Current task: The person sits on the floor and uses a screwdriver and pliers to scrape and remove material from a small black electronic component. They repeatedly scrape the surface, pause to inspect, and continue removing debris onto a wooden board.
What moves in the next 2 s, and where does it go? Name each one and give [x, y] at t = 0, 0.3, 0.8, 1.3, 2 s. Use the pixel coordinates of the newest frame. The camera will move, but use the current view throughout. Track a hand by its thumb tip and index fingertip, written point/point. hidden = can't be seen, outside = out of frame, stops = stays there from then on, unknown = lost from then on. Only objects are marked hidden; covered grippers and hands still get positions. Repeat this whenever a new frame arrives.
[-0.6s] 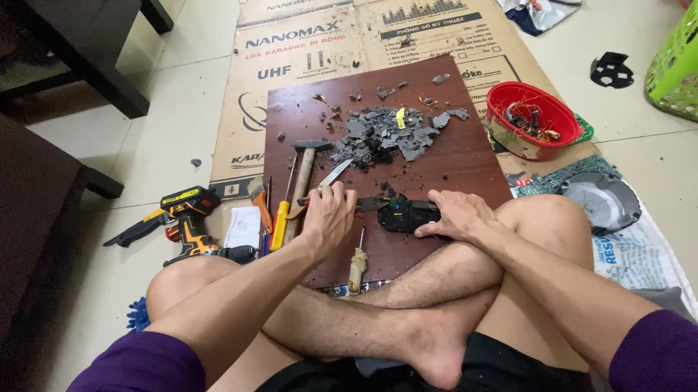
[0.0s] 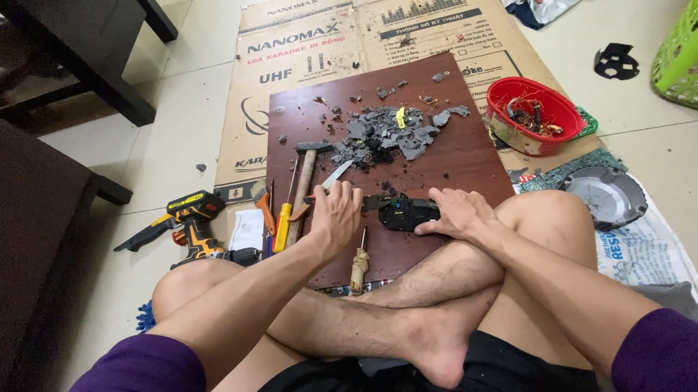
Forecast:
red and black handled pliers: [368, 203] [371, 210] [368, 209] [384, 217] [367, 200]
left hand: [352, 202]/[348, 199] [357, 217]/[355, 218] [356, 212]/[344, 206] [385, 198]/[396, 206] [350, 211]/[344, 188]

